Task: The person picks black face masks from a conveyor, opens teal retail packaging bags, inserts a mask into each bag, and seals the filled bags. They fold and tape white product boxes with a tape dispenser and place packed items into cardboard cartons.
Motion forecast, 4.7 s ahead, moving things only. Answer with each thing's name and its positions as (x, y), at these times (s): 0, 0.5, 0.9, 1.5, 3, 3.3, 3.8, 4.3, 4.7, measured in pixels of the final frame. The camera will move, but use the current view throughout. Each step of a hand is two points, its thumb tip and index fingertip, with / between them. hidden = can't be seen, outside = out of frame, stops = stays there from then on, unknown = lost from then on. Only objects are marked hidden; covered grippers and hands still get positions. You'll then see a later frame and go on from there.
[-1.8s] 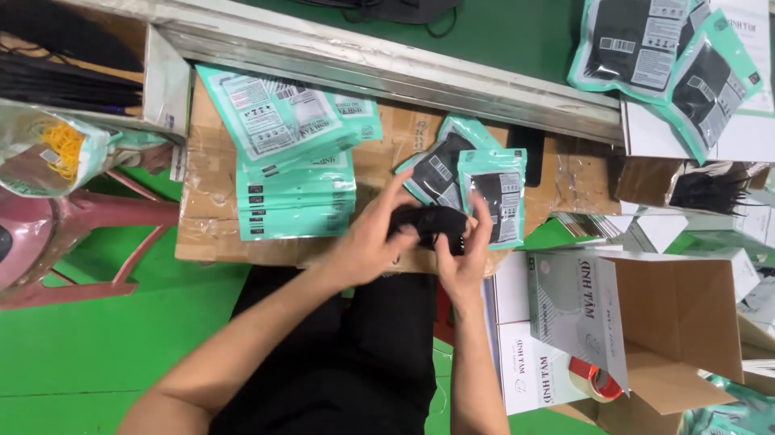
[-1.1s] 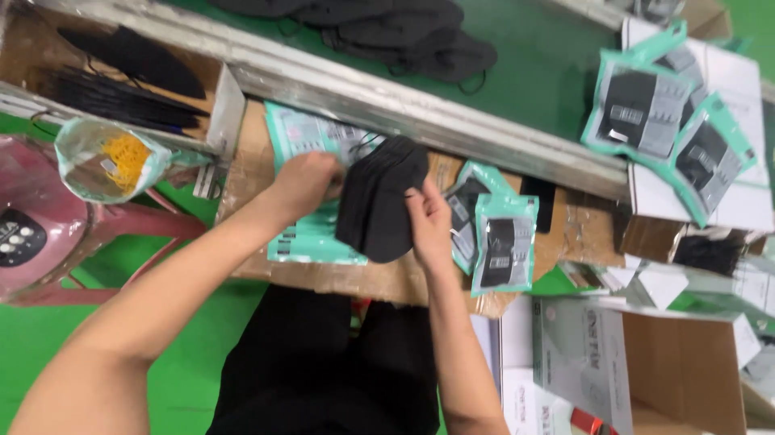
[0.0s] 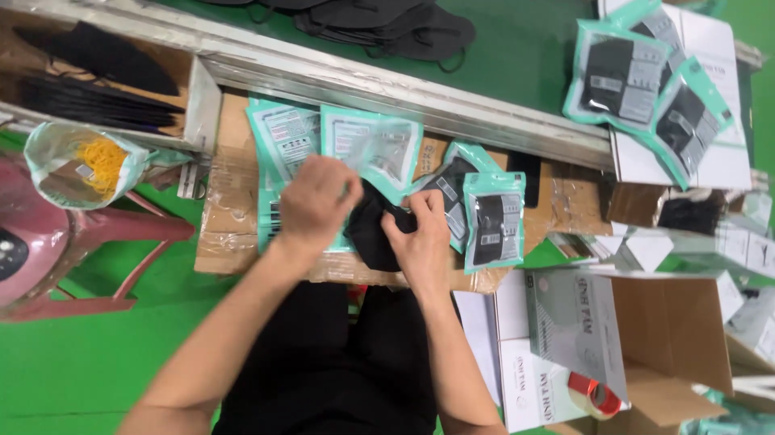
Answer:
stack of black masks: (378, 230) (429, 226) (420, 193) (465, 249) hidden hidden hidden hidden hidden
teal mask bag: (372, 147) (413, 171) (405, 197) (456, 246) (532, 225) stops
stack of black masks: hidden hidden hidden hidden (513, 247) (448, 235) (450, 244) (416, 240) (433, 233)
left hand: (359, 184)/(353, 187) (413, 228)/(403, 213) (443, 280)/(446, 269) (445, 217)/(448, 212) (483, 252)/(514, 218) (428, 245)/(424, 196) (434, 285)/(433, 211) (412, 262)/(407, 234) (426, 244)/(427, 205)
right hand: (390, 214)/(403, 205) (444, 221)/(474, 203) (456, 242)/(450, 235) (537, 262)/(569, 250) (478, 239)/(494, 203) (447, 266)/(466, 204) (449, 254)/(454, 221) (446, 260)/(452, 245) (476, 259)/(468, 257)

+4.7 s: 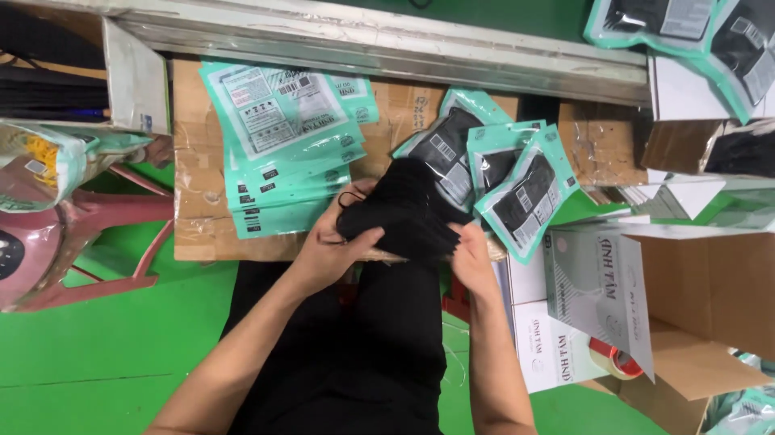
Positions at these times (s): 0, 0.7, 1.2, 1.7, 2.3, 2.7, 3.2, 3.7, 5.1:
teal mask bag: (528, 195) (528, 195) (528, 195) (528, 195) (528, 195) (528, 195) (528, 195) (528, 195) (537, 220)
stack of black masks: (402, 215) (454, 201) (354, 191) (341, 227) (413, 251) (395, 199) (402, 221) (410, 248) hidden
teal mask bag: (276, 111) (284, 120) (283, 132) (366, 172) (418, 170) (344, 123) (430, 195) (436, 238) (532, 246)
filled teal mask bag: (499, 163) (499, 163) (499, 163) (499, 163) (499, 163) (499, 163) (499, 163) (499, 163) (547, 194)
left hand: (377, 235)/(372, 189) (319, 169)/(314, 155) (308, 178)/(312, 164) (323, 200)/(325, 187) (360, 255)/(339, 222) (367, 200)/(366, 192) (422, 232)/(441, 201) (403, 195)/(404, 196) (496, 227)/(501, 138)
right hand: (465, 239)/(456, 237) (469, 205)/(472, 193) (374, 173)/(373, 158) (364, 222)/(387, 193) (437, 239)/(450, 226) (419, 242)/(423, 237) (458, 232)/(467, 218) (501, 231)/(502, 226) (502, 267)/(561, 239)

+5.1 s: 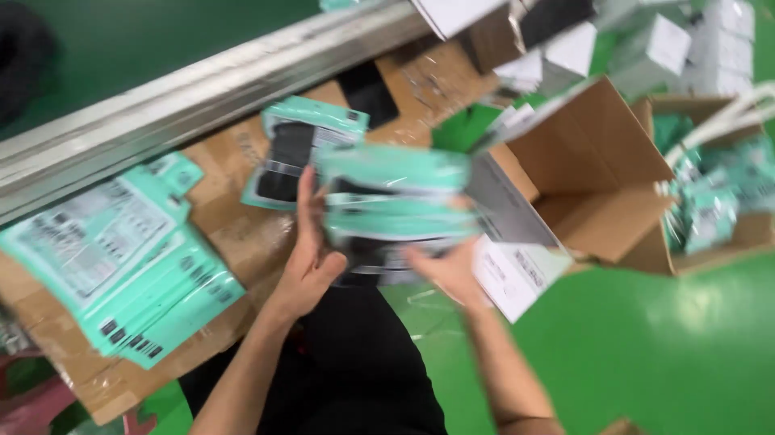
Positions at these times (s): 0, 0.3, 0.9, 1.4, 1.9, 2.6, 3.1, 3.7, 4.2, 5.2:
teal mask bag: (397, 205) (669, 194) hidden hidden hidden hidden hidden hidden hidden hidden
teal mask bag: (397, 239) (664, 222) (523, 223) (523, 223) (523, 223) (523, 223) hidden hidden hidden hidden
filled teal mask bag: (394, 175) (679, 163) hidden hidden hidden hidden hidden hidden hidden hidden
filled teal mask bag: (294, 151) (294, 151) (322, 177) (399, 43) outside (581, 209) hidden hidden hidden hidden
filled teal mask bag: outside outside outside outside outside (588, 186) hidden hidden hidden hidden
filled teal mask bag: hidden hidden hidden outside outside (610, 214) (539, 232) hidden hidden (535, 256)
stack of black masks: hidden hidden (11, 39) (11, 39) (11, 39) outside outside (271, 369) outside (265, 271)
left hand: (350, 252)/(305, 168) (523, 272)/(547, 235) (305, 194)/(265, 157) (395, 67)/(346, 12) (384, 30)/outside (339, 309)/(341, 236) outside (236, 393)/(209, 369) outside (259, 315)/(183, 283)
right hand: (406, 254)/(439, 195) (701, 208)/(699, 190) (557, 146)/(575, 145) outside outside (635, 206)/(622, 180) (550, 222)/(549, 190) (308, 355)/(296, 321) outside (307, 252)/(302, 225)

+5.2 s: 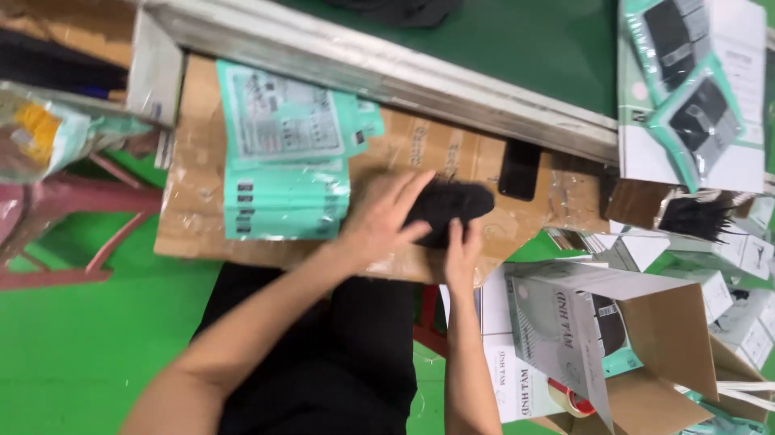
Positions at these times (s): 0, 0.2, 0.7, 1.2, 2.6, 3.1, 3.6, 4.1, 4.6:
stack of black masks: (448, 208) (470, 190) (496, 218) (376, 213) (402, 204) (424, 241) (451, 287) hidden hidden
teal mask bag: (285, 115) (285, 115) (300, 131) (300, 152) (368, 138) (458, 248) (464, 283) (475, 267) hidden
left hand: (424, 233)/(421, 171) (369, 141)/(352, 119) (278, 192)/(290, 182) (315, 204)/(315, 193) (371, 211)/(363, 203) (455, 259)/(471, 206) (430, 234)/(432, 229) (468, 250)/(470, 240) outside
right hand: (455, 221)/(463, 201) (486, 198)/(483, 184) (514, 224)/(506, 210) (409, 202)/(401, 178) (416, 252)/(415, 236) (468, 264)/(492, 250) (526, 258)/(525, 254) (483, 271)/(486, 261) unknown

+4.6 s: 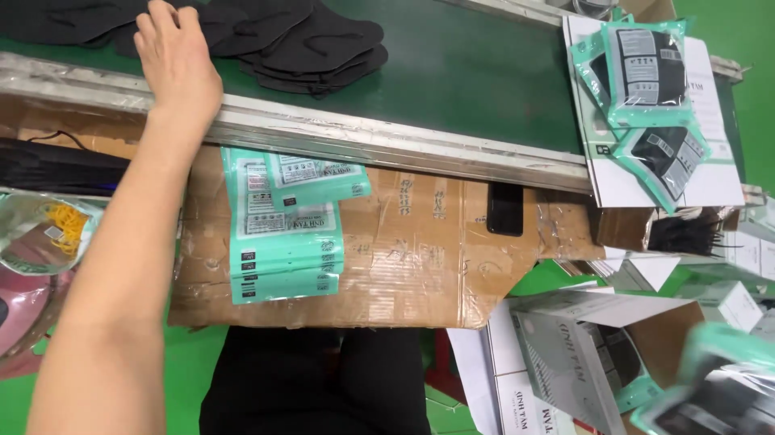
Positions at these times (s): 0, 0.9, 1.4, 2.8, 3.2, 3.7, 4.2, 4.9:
bunch of filled teal mask bags: (644, 109) (684, 116) (683, 137) (714, 383) (614, 384) (638, 393) stops
stack of black masks: (297, 46) (307, 31) (332, 41) hidden (417, 277) (435, 263) (441, 269) (372, 220)
teal mask bag: (317, 179) (317, 179) (317, 179) (317, 179) (317, 179) (317, 179) (317, 179) (285, 178)
left hand: (194, 65)/(195, 21) (326, 54)/(346, 16) (331, 70)/(358, 13) (377, 179)/(417, 157) (425, 295)/(455, 268) (433, 294)/(430, 218) (431, 282)/(420, 211) (289, 192)/(299, 182)

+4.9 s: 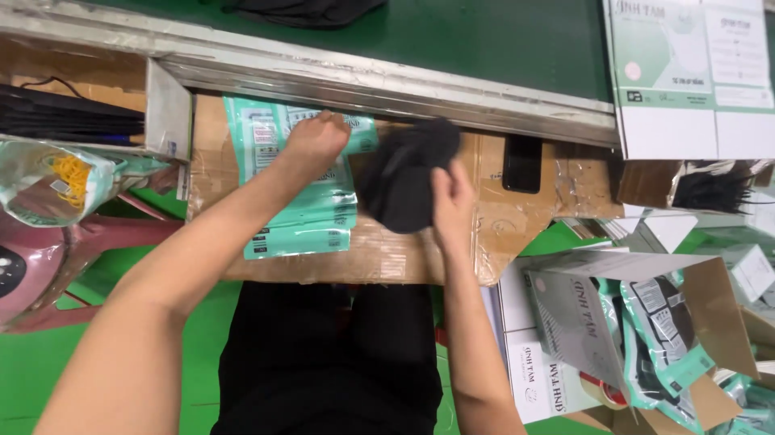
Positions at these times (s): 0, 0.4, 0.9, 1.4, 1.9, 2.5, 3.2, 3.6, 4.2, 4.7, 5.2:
stack of black masks: (409, 175) (381, 210) (417, 229) (471, 165) (439, 247) (431, 262) hidden hidden hidden hidden hidden
teal mask bag: (329, 130) (339, 143) (408, 151) (443, 163) (461, 237) (457, 255) (461, 230) (473, 203) stops
stack of black masks: hidden outside outside outside outside outside (363, 23) (457, 257) (429, 243) (428, 255) (438, 221)
left hand: (332, 145)/(342, 135) (349, 170)/(354, 164) (391, 204)/(383, 181) (437, 255)/(440, 252) (438, 221)/(439, 208) (446, 230)/(446, 214) (399, 53)/(422, 35) (428, 269)/(436, 200) (413, 262)/(407, 189) (414, 261)/(401, 190) (386, 167)/(390, 157)
right hand: (437, 174)/(437, 164) (392, 196)/(399, 194) (442, 209)/(455, 191) (453, 223)/(446, 221) (507, 244)/(529, 226) (502, 236)/(502, 229) (471, 204)/(491, 181) (449, 260)/(460, 233) (420, 255)/(472, 195) (408, 268)/(417, 241) (458, 241)/(472, 218)

